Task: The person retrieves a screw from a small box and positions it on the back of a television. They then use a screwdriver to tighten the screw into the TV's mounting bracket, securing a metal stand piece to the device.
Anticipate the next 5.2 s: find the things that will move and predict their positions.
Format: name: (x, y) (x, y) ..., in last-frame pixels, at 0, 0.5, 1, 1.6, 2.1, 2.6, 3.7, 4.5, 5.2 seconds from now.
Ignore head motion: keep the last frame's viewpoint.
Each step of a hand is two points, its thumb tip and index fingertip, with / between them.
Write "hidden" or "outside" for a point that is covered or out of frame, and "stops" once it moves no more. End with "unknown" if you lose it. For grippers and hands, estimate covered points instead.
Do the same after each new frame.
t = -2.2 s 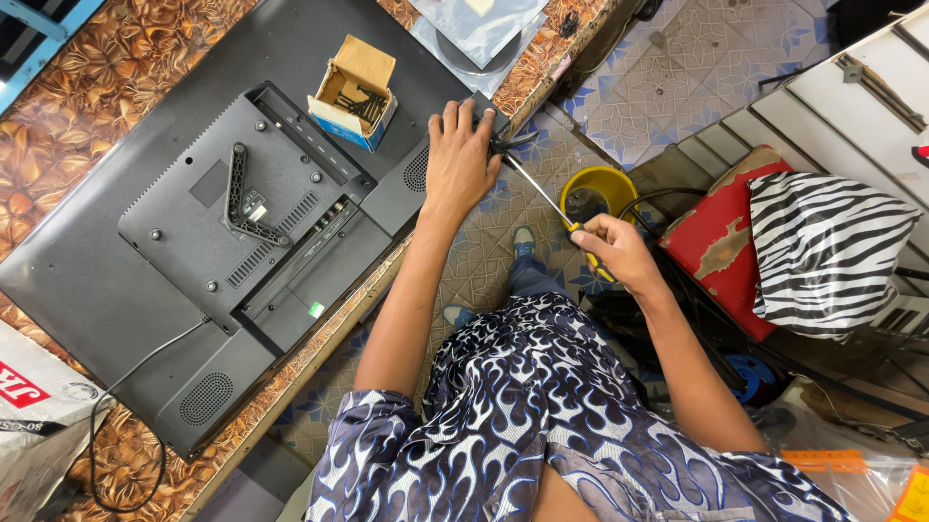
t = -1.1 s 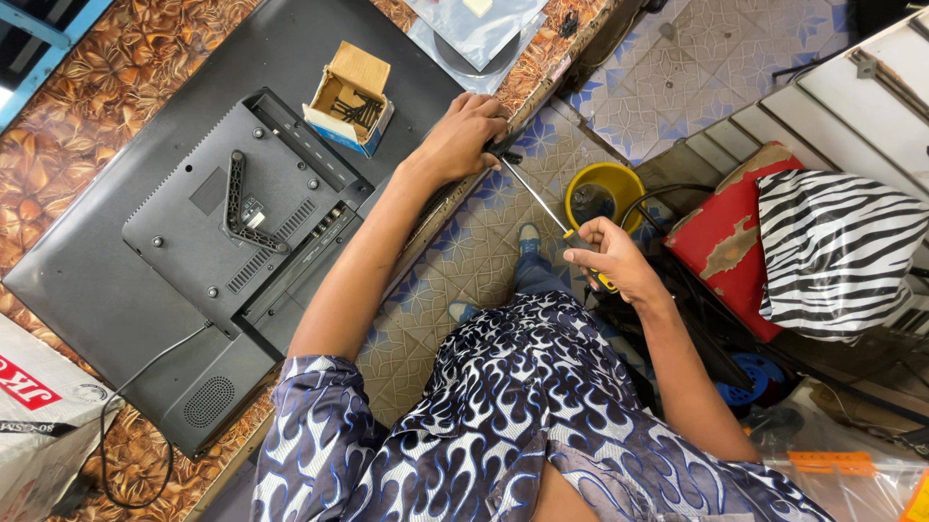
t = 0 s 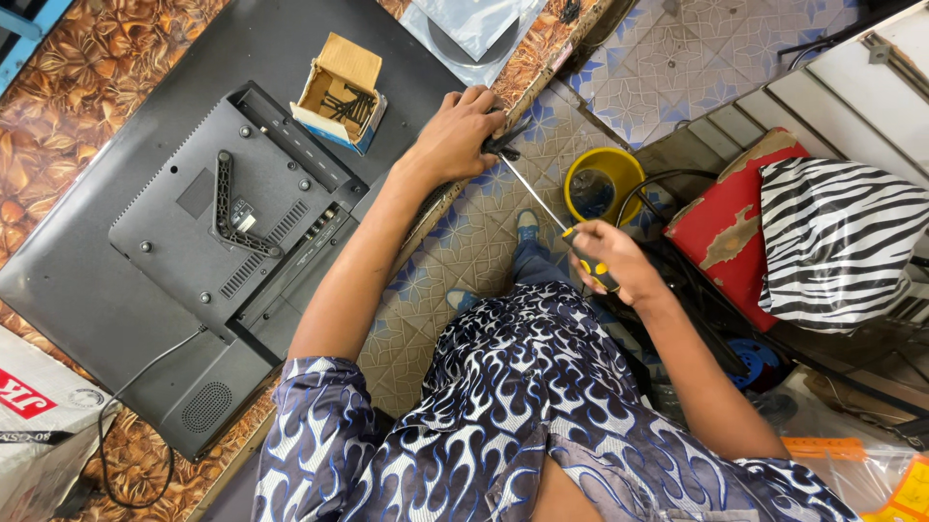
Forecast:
left hand: (494, 164)/(493, 136) (494, 165)/(494, 138) (495, 166)/(471, 91) (495, 165)/(470, 95) (496, 166)/(470, 97) (501, 159)/(471, 97) (488, 167)/(465, 98) (503, 163)/(472, 101) (496, 165)/(472, 115)

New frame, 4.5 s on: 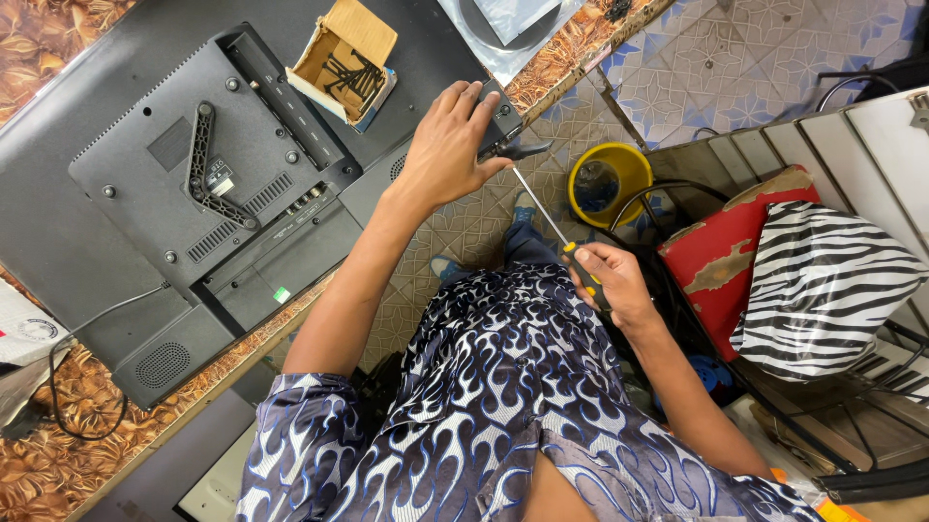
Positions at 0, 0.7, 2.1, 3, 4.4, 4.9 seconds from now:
left hand: (515, 166)/(496, 92) (507, 167)/(492, 108) (505, 163)/(475, 82) (499, 164)/(477, 88) (510, 169)/(481, 82) (506, 168)/(481, 81)
right hand: (577, 252)/(565, 262) (574, 250)/(576, 237) (583, 240)/(568, 257) (574, 247)/(557, 259) (576, 247)/(578, 241) (570, 254)/(568, 251)

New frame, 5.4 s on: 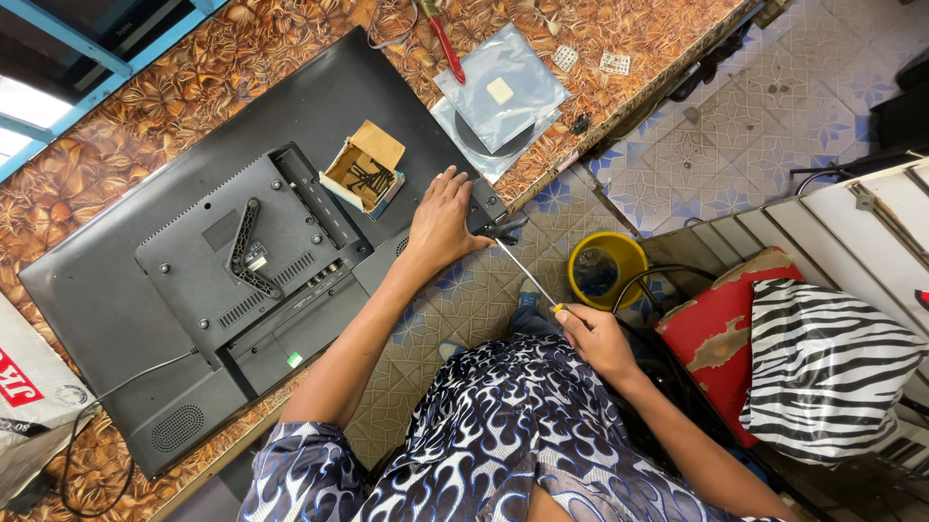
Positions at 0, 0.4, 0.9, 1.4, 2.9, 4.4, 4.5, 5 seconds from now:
right hand: (561, 311)/(558, 332) (558, 324)/(560, 308) (566, 310)/(554, 306) (553, 315)/(559, 302) (562, 300)/(550, 315) (563, 301)/(546, 319) (565, 302)/(547, 318) (568, 318)/(565, 322)

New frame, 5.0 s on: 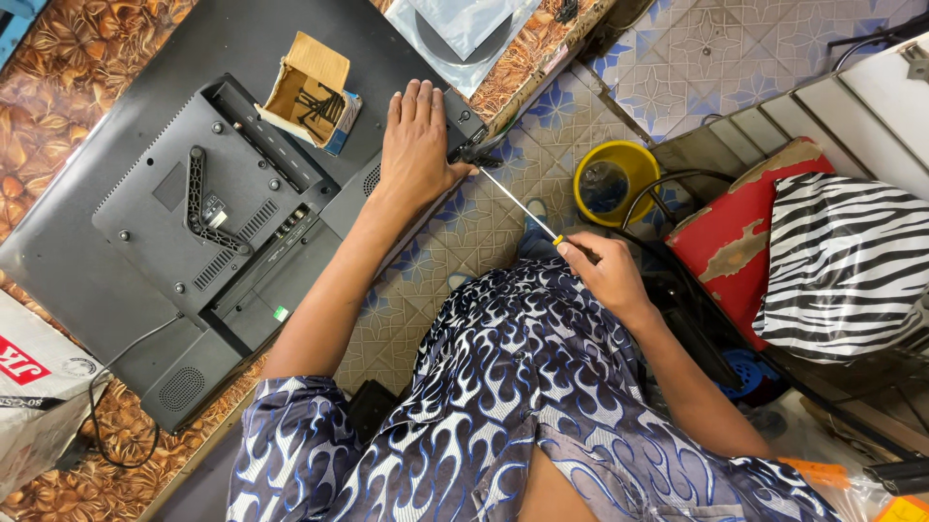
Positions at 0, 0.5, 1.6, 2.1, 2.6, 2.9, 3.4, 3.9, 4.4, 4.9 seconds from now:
right hand: (561, 246)/(559, 249) (559, 245)/(563, 234) (555, 238)/(547, 260) (551, 248)/(560, 247) (582, 228)/(578, 257) (613, 252)/(594, 246) (577, 268)/(589, 256) (588, 271)/(578, 262) (582, 262)/(566, 276) (583, 260)/(570, 266)

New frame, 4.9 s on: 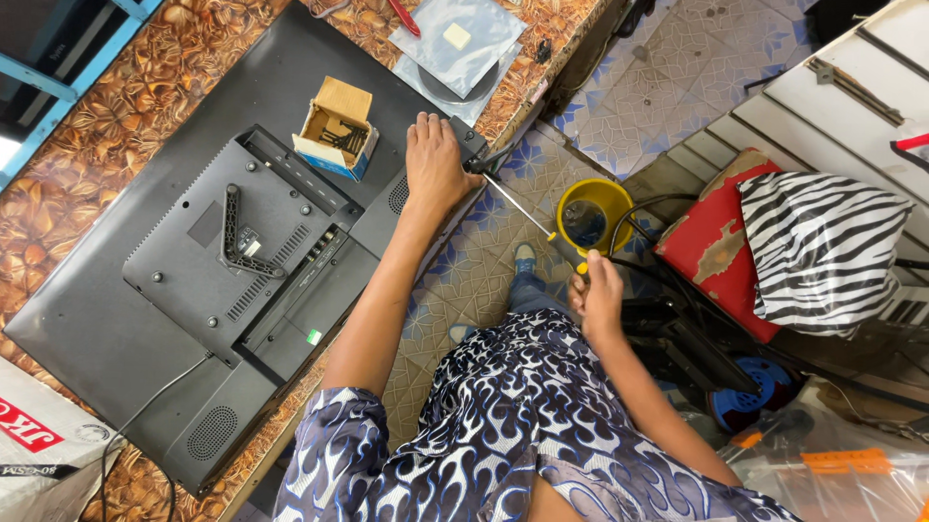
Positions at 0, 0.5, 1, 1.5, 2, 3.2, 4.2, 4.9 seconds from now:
left hand: (484, 187)/(443, 123) (483, 187)/(443, 122) (478, 183)/(442, 121) (469, 177)/(443, 124) stops
right hand: (594, 253)/(582, 263) (586, 245)/(579, 247) (566, 256)/(575, 244) (559, 261)/(572, 247) (557, 273)/(560, 259) (569, 245)/(557, 263) (557, 258)/(564, 241) (556, 261)/(564, 247)

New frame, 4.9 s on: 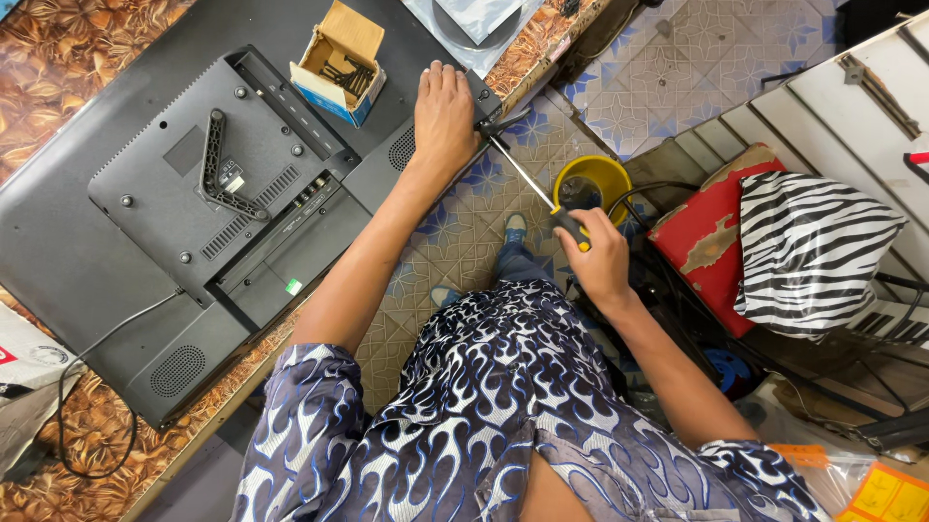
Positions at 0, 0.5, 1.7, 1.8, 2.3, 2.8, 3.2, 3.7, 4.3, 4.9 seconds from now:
left hand: (475, 133)/(456, 73) (475, 133)/(457, 73) (461, 127)/(459, 70) (468, 130)/(460, 70) (475, 134)/(459, 70) (460, 115)/(451, 74) (460, 116)/(451, 76) (474, 134)/(452, 74) stops
right hand: (557, 231)/(567, 218) (569, 219)/(547, 228) (566, 220)/(560, 231) (564, 220)/(545, 231) (552, 227)/(539, 232) (557, 223)/(567, 210) (558, 219)/(548, 219) (556, 219)/(568, 204) (552, 230)/(566, 215) (568, 210)/(568, 222)

